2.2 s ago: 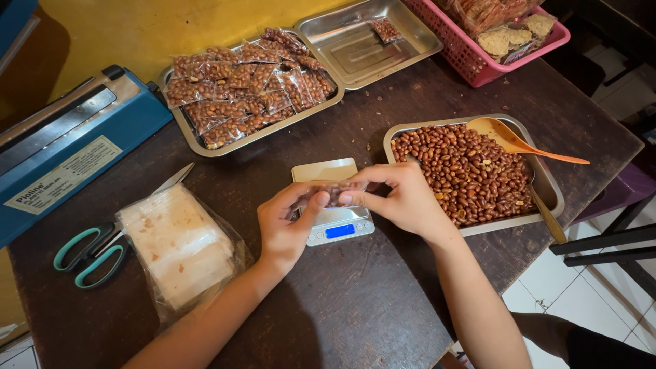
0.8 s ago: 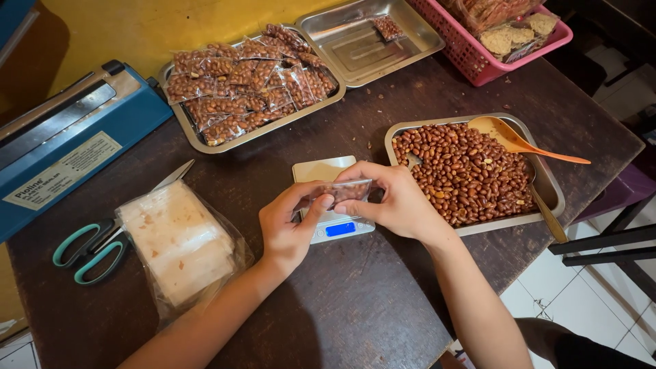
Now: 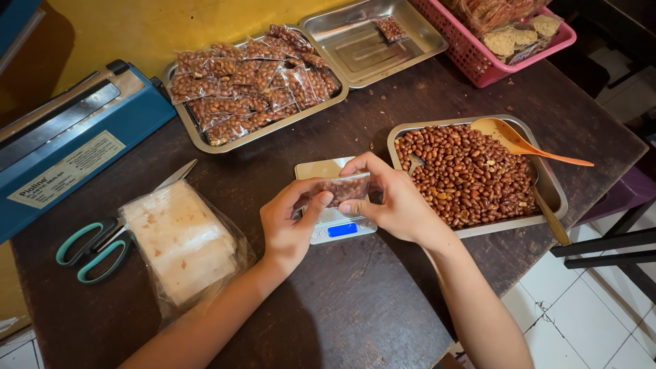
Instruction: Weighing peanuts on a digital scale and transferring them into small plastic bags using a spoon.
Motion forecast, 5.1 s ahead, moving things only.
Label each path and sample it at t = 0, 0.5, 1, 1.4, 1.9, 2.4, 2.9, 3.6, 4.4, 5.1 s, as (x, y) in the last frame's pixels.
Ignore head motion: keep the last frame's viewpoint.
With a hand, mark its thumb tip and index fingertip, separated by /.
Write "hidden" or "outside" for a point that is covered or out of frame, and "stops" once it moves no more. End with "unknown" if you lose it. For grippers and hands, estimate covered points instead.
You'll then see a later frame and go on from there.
small clear packet of peanuts: (341, 191) (340, 190) (337, 185) (329, 176) (329, 176) (350, 172) (367, 88) (341, 19) outside (413, 20)
left hand: (323, 192)/(325, 184) (323, 192)/(325, 182) (328, 190)/(316, 166) (342, 203)/(327, 165) (327, 190)/(323, 166) (345, 189)/(335, 168) (348, 114)/(334, 93) (313, 47)/(317, 50) (292, 16)/(301, 21) (292, 2)/(305, 13)
right hand: (341, 211)/(342, 175) (339, 209)/(341, 176) (338, 197)/(342, 178) (334, 201)/(334, 166) (346, 179)/(345, 148) (366, 163)/(365, 152) (421, 112)/(418, 110) (397, 133)/(394, 128) (388, 130)/(386, 125) (390, 132)/(387, 126)

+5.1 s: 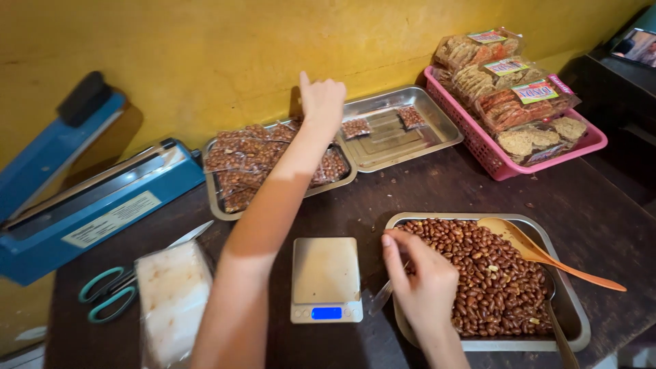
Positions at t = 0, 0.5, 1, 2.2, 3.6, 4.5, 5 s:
pack of empty plastic bags: (175, 304) (175, 304) (175, 304) (175, 304) (175, 304) (180, 323) (207, 299)
small clear plastic bag: hidden hidden hidden (252, 340) outside outside outside
left hand: (325, 101)/(335, 108) (308, 259)/(303, 257) (267, 320)/(255, 276) (270, 339)/(260, 325) (228, 361)/(240, 358) outside/(231, 366) outside/(203, 366)
right hand: (387, 241)/(386, 233) (409, 256)/(409, 252) (329, 314)/(333, 314) (286, 329)/(284, 321) outside/(260, 367) outside/(229, 360) (244, 340)/(238, 328)

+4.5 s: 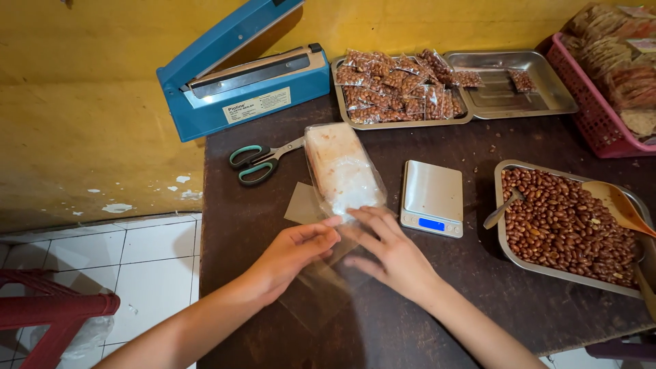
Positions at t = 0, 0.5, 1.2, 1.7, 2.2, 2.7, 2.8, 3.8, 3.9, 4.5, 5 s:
small clear plastic bag: (330, 258) (337, 248) (314, 222) (296, 224) (293, 235) (281, 274) (288, 278) (337, 274) (336, 278) (348, 273) (359, 270)
small clear plastic bag: (311, 298) (311, 298) (311, 298) (301, 286) (353, 256) (364, 272) (360, 277) (379, 237) (375, 235) (371, 226) hidden
left hand: (335, 233)/(340, 236) (319, 222)/(324, 226) (284, 203)/(290, 204) (299, 193)/(297, 198) (312, 216)/(303, 212) (308, 247)/(299, 243) (315, 251)/(306, 248) (340, 246)/(342, 241) (343, 257)/(344, 249) (354, 250)/(355, 239) (355, 254)/(353, 246)
right hand: (345, 259)/(340, 230) (353, 219)/(347, 210) (353, 228)/(348, 218) (317, 274)/(319, 253) (380, 253)/(386, 225) (380, 256)/(378, 249) (377, 256)/(374, 248) (403, 236)/(402, 224) (395, 236)/(396, 225) (375, 225)/(369, 220) (367, 213)/(362, 209)

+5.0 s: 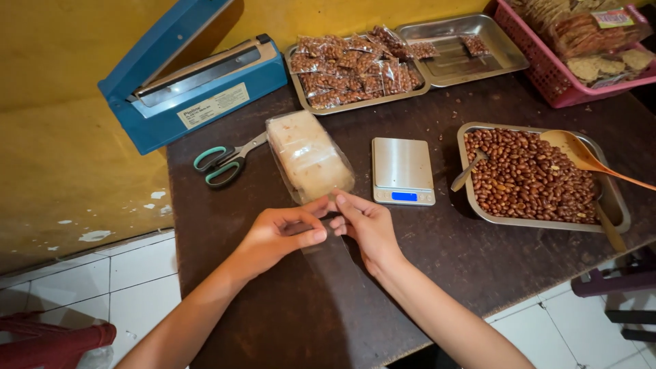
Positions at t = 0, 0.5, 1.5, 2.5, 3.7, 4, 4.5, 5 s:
small clear plastic bag: (333, 251) (341, 239) (415, 158) (429, 152) (431, 150) (429, 146) (425, 151) (436, 142)
left hand: (327, 237)/(325, 229) (335, 217)/(330, 215) (414, 161)/(420, 155) (413, 156)/(424, 143) (396, 148)/(408, 151) (390, 144)/(398, 127) (387, 145)/(399, 132) (405, 153)/(402, 129)
right hand: (337, 196)/(333, 193) (362, 190)/(346, 206) (428, 151)/(426, 147) (435, 156)/(438, 151) (452, 150)/(451, 147) (438, 160)/(437, 148) (452, 148)/(437, 154) (455, 145)/(439, 154)

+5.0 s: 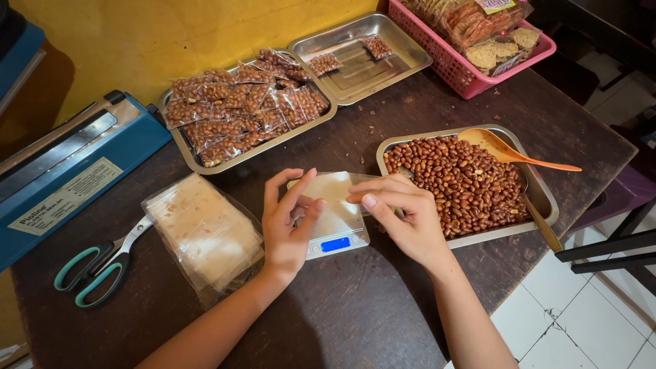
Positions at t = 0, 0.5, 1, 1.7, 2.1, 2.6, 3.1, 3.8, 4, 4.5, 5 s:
small clear plastic bag: (343, 195) (351, 186) (349, 202) (342, 196) (346, 199) (344, 203) (347, 202) (350, 201) (351, 202) (352, 205) (352, 211)
small metal spoon: (402, 176) (402, 176) (402, 176) (402, 176) (421, 185) (500, 176) (487, 176) (464, 180) (444, 183) (455, 193) (471, 177)
left hand: (319, 202)/(311, 173) (323, 202)/(321, 184) (344, 215)/(348, 194) (328, 203)/(335, 189) (330, 205)/(336, 191) (330, 203)/(338, 188) (332, 205)/(341, 189) (337, 206)/(345, 191) (339, 209)/(348, 193) (339, 209)/(349, 196) (339, 208)/(351, 198)
right hand: (364, 195)/(351, 206) (379, 181)/(367, 194) (364, 197)/(354, 212) (387, 232)/(378, 205) (418, 181)/(408, 170) (536, 163)/(530, 150) (519, 160)/(514, 152) (504, 162)/(502, 151) (482, 160)/(480, 151) (498, 180)/(498, 165) (491, 158)/(486, 150)

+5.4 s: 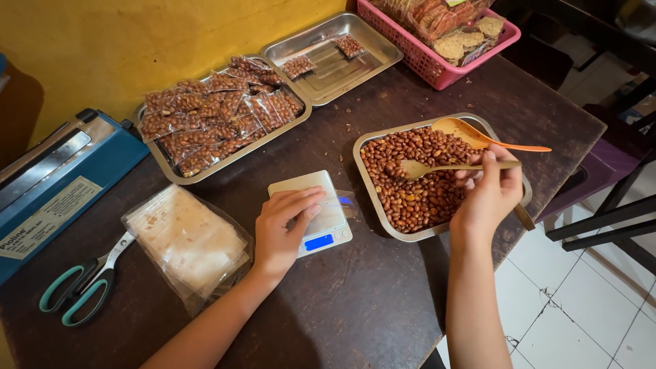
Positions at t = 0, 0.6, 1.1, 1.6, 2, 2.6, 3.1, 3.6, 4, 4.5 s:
small metal spoon: (456, 167) (448, 172) (390, 186) (435, 173) (451, 167) (438, 169) (452, 170) (451, 171) (446, 174) (443, 176)
left hand: (316, 206)/(325, 194) (315, 204)/(322, 190) (318, 205)/(325, 193) (303, 199)/(314, 189) (292, 196)/(304, 194) (292, 195)/(304, 197) (290, 195)/(300, 191) (300, 198)/(305, 191) (331, 215)/(313, 186) (332, 213)/(314, 185)
right hand: (490, 155)/(490, 147) (491, 154)/(489, 146) (416, 163)/(414, 153) (476, 158)/(477, 143) (494, 158)/(491, 148) (465, 150)/(461, 142) (496, 161)/(496, 155) (495, 160)/(491, 154) (491, 159)/(491, 154) (489, 160)/(489, 154)

